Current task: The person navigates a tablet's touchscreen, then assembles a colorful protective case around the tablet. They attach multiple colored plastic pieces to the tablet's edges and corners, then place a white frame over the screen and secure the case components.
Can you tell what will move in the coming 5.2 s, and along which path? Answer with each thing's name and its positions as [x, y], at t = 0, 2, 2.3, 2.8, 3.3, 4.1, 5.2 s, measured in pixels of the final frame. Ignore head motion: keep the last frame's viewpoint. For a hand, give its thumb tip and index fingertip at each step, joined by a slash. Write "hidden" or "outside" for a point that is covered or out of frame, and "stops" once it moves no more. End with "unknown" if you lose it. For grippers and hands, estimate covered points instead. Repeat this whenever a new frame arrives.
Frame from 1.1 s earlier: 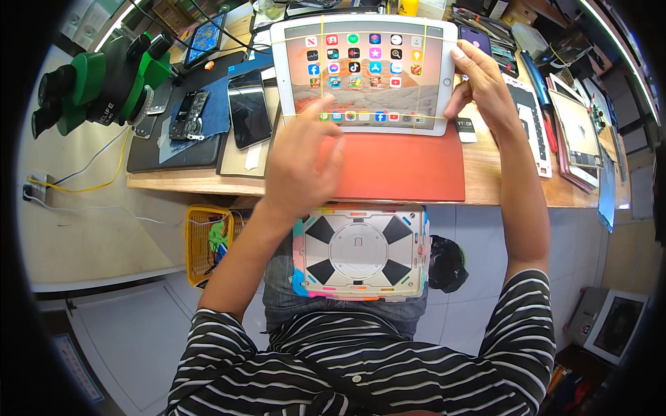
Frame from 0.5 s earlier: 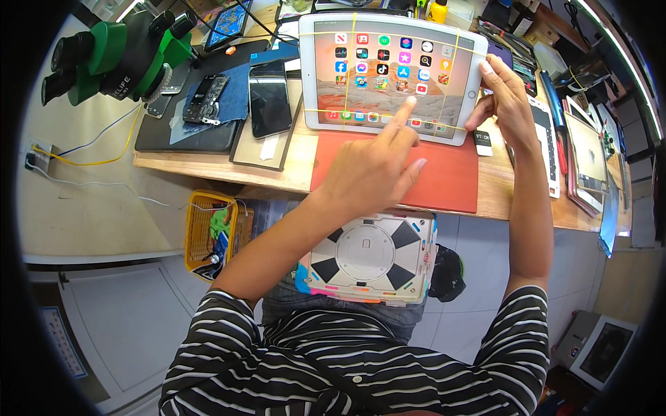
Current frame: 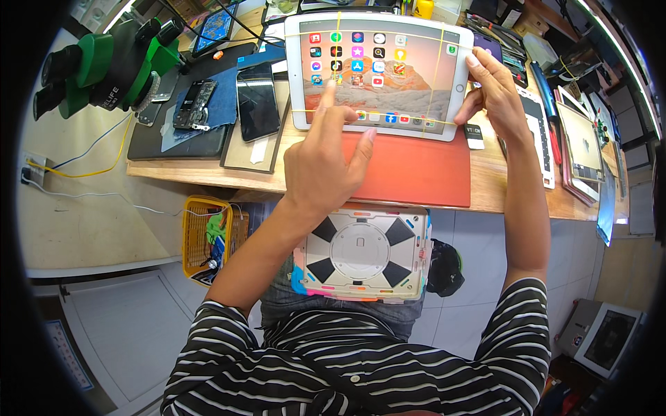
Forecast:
left hand: [371, 136]/[351, 119] [395, 165]/[382, 136] [379, 145]/[359, 115] [393, 159]/[377, 132] [398, 169]/[383, 145] [412, 163]/[394, 133] [432, 165]/[417, 132]
right hand: [471, 58]/[450, 56] [469, 62]/[451, 59] [469, 60]/[451, 59] [469, 58]/[450, 56] [464, 67]/[450, 52] [464, 80]/[450, 53] [465, 80]/[450, 54]

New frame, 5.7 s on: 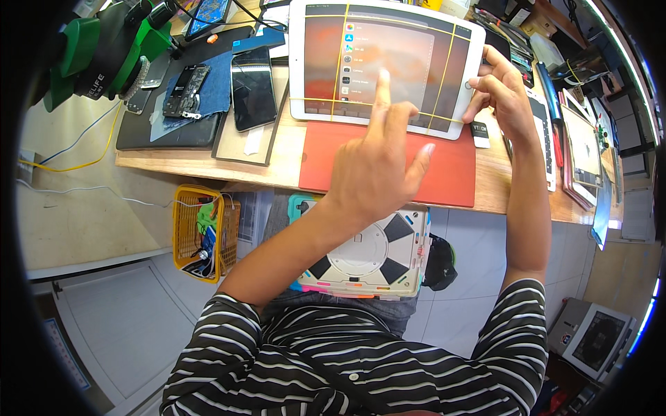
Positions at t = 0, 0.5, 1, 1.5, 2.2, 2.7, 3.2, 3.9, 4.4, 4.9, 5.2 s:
left hand: [425, 152]/[408, 114] [402, 115]/[379, 69] [314, 35]/[304, 18] [312, 48]/[302, 18] [281, 32]/[307, 25] [282, 41]/[304, 38] [284, 39]/[308, 32] [284, 40]/[309, 33] [287, 39]/[310, 36] stops
right hand: [474, 79]/[459, 48] [473, 80]/[460, 49] [469, 80]/[461, 46] [468, 81]/[461, 45] [498, 46]/[509, 28] [419, 98]/[415, 53] [414, 106]/[414, 84] [416, 101]/[420, 70] [423, 89]/[434, 45] [409, 110]/[417, 86] [418, 92]/[426, 52]

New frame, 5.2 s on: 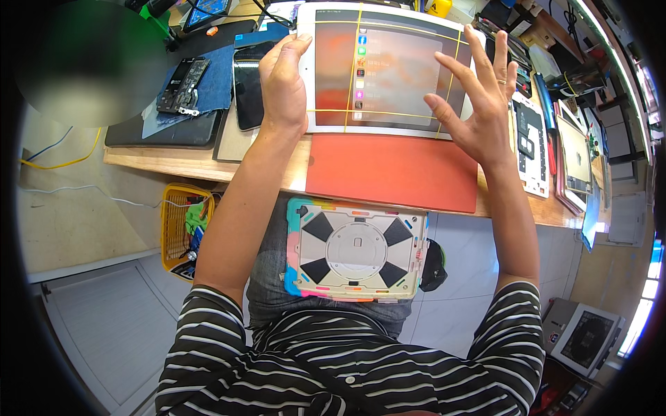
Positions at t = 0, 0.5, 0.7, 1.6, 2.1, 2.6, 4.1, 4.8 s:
left hand: [300, 36]/[322, 37] [303, 35]/[323, 36] [303, 35]/[323, 37] [304, 38]/[325, 34] [304, 37]/[323, 36] [302, 37]/[323, 37] [299, 41]/[318, 33] [317, 50]/[326, 41]
right hand: [426, 99]/[436, 60] [414, 125]/[417, 89] [420, 102]/[431, 66] [427, 102]/[436, 57] [422, 109]/[426, 59] [423, 114]/[425, 83] [446, 83]/[452, 52] [470, 72]/[477, 45]

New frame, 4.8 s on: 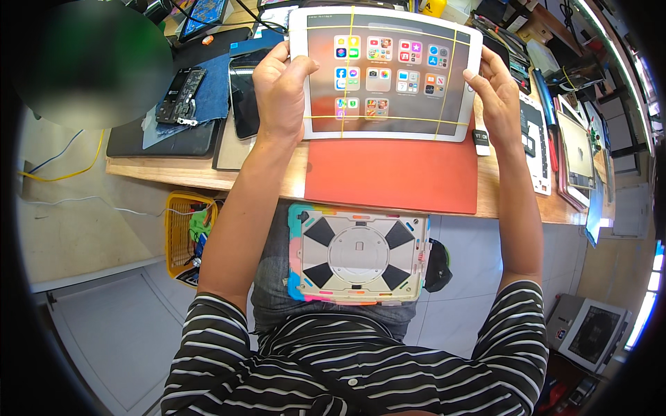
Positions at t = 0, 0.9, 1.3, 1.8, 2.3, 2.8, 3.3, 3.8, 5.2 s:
right hand: [465, 71]/[471, 43] [439, 89]/[442, 77] [436, 92]/[438, 60] [425, 101]/[427, 68] [458, 73]/[484, 36] [434, 101]/[433, 71] [451, 77]/[475, 32] [469, 87]/[468, 45] [424, 103]/[424, 80]

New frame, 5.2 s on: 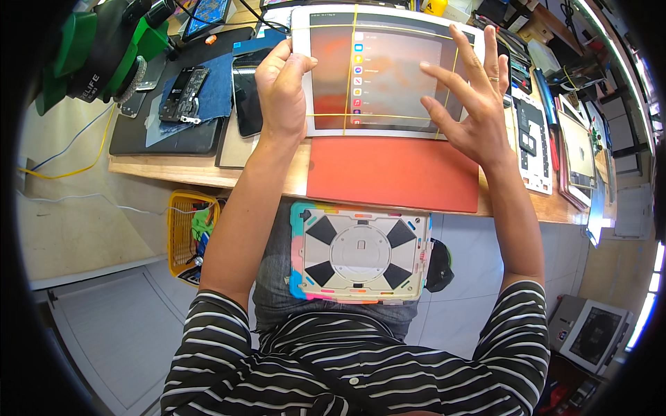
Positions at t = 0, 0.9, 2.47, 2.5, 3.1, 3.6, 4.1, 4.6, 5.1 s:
left hand: [306, 57]/[319, 47] [299, 56]/[319, 42] [301, 57]/[319, 45] [301, 57]/[319, 45] [301, 54]/[318, 42] [301, 55]/[320, 44] [300, 58]/[318, 45] [310, 59]/[321, 43] [319, 60]/[322, 39]
right hand: [425, 102]/[425, 80] [417, 105]/[422, 74] [409, 124]/[416, 89] [409, 123]/[416, 88] [413, 115]/[423, 74] [417, 113]/[430, 92] [416, 116]/[425, 88] [428, 103]/[439, 68] [426, 105]/[435, 69]

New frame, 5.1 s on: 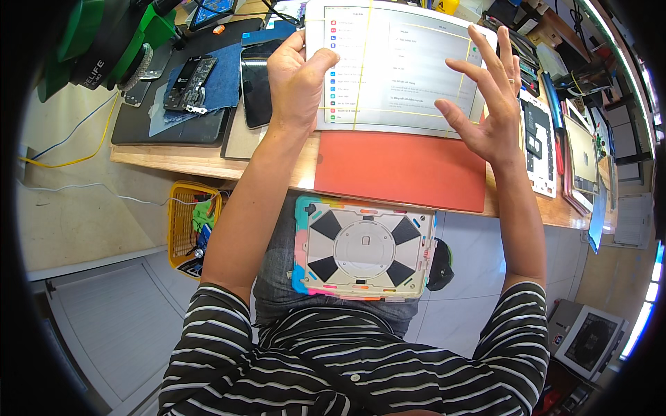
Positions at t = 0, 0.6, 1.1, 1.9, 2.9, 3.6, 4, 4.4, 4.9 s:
left hand: [331, 53]/[335, 32] [337, 47]/[335, 30] [338, 33]/[338, 33] [299, 32]/[326, 36] [298, 35]/[325, 39] [302, 37]/[323, 29] [320, 40]/[317, 24] [327, 42]/[299, 11] [322, 46]/[302, 17]
right hand: [437, 103]/[447, 67] [438, 102]/[449, 66] [444, 102]/[458, 61] [435, 102]/[440, 67] [496, 71]/[494, 66] [506, 60]/[495, 47] [508, 63]/[493, 54] [506, 61]/[497, 43] [475, 84]/[466, 78]

